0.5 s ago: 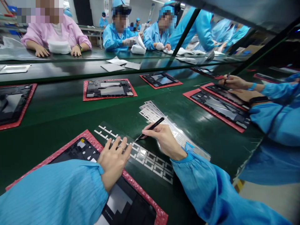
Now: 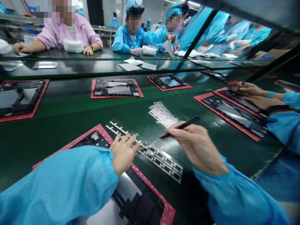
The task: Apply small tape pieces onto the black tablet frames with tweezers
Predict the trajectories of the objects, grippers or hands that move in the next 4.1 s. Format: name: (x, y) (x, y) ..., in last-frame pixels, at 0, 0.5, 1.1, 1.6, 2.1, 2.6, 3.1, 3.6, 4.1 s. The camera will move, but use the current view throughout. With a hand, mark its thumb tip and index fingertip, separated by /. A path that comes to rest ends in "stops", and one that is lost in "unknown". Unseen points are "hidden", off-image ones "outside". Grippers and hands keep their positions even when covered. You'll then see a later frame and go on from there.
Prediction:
black tweezers: (180, 128) (136, 162) (84, 180) (81, 180) (79, 179) (80, 178) (81, 179) (81, 182) (86, 182)
black tablet frame on red bubble wrap: (110, 184) (94, 200) (86, 194) (92, 191) (92, 192) (87, 192) (93, 191) (91, 191) (89, 194)
small white tape piece: (154, 144) (127, 193) (79, 212) (77, 215) (76, 216) (77, 216) (78, 215) (87, 218) (84, 216)
left hand: (134, 152)/(139, 144) (53, 206)/(64, 169) outside/(66, 220) outside outside outside/(65, 222) outside/(67, 218) outside/(72, 212) outside/(74, 212)
right hand: (171, 129)/(172, 130) (128, 166)/(130, 170) (78, 184)/(76, 182) (77, 184)/(74, 182) (75, 184)/(71, 183) (75, 184)/(72, 184) (76, 185)/(72, 185) (75, 190)/(67, 189) (80, 190)/(76, 187)

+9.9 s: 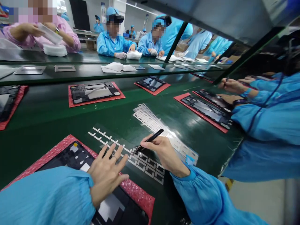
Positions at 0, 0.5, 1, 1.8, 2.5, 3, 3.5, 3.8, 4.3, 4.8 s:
black tweezers: (149, 141) (148, 140) (157, 159) (51, 202) (54, 200) (56, 200) (54, 200) (57, 200) (59, 200) (57, 205)
black tablet frame on red bubble wrap: (84, 184) (84, 184) (87, 207) (78, 216) (87, 208) (85, 209) (88, 210) (85, 209) (89, 209) (91, 209)
small white tape piece: (133, 156) (133, 155) (135, 190) outside outside outside outside outside outside outside
left hand: (129, 173)/(130, 155) (128, 175)/(129, 157) (89, 190)/(96, 163) outside outside outside outside outside outside outside
right hand: (140, 142)/(142, 144) (140, 141)/(141, 143) (139, 157)/(139, 161) (40, 212)/(38, 217) (50, 205)/(45, 209) (51, 206)/(45, 209) (51, 206)/(42, 209) (51, 209)/(43, 214) (52, 210)/(43, 212) (53, 212)/(47, 212)

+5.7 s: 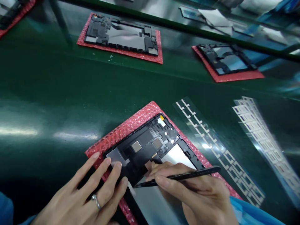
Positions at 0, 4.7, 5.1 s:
black tweezers: (178, 178) outside outside
black tablet frame on red bubble wrap: (158, 178) (155, 43) (155, 43)
black tablet frame on red bubble wrap: (226, 61) (216, 198) (215, 192)
left hand: (120, 216)/(126, 182) outside/(249, 194) (240, 204)/(237, 173)
right hand: (158, 177)/(159, 177) outside outside

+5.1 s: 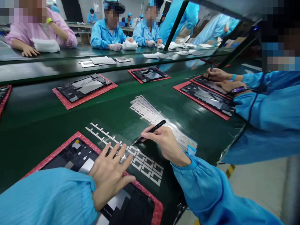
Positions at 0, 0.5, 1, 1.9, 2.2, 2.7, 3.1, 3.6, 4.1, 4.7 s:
black tweezers: (150, 132) (148, 132) (165, 159) (53, 195) (52, 192) (53, 193) (51, 193) (54, 193) (58, 191) (54, 193)
black tablet frame on red bubble wrap: (91, 184) (91, 184) (88, 207) (79, 204) (80, 201) (80, 201) (79, 202) (76, 203) (77, 201) (80, 200)
small white tape piece: (131, 149) (131, 150) (141, 199) outside outside outside outside outside outside outside
left hand: (135, 178)/(133, 156) (135, 177)/(132, 155) (50, 216)/(61, 171) outside outside outside outside outside outside outside
right hand: (140, 132)/(143, 134) (140, 133)/(143, 135) (152, 159)/(155, 163) (46, 203)/(46, 203) (49, 200)/(43, 200) (48, 201)/(44, 202) (47, 203)/(40, 204) (50, 202)/(41, 205) (53, 202)/(42, 205) (50, 201)/(40, 206)

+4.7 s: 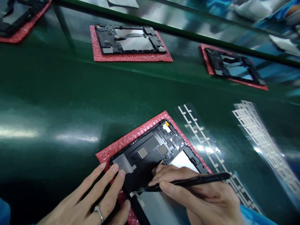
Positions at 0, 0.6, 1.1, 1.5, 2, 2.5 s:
black tweezers: (185, 183) (183, 181) (179, 178) (179, 178) (181, 178) (183, 180)
left hand: (118, 223)/(129, 198) (116, 214)/(132, 197) (116, 222)/(127, 201) (113, 217)/(127, 201) (114, 216)/(131, 202) (117, 207)/(134, 196)

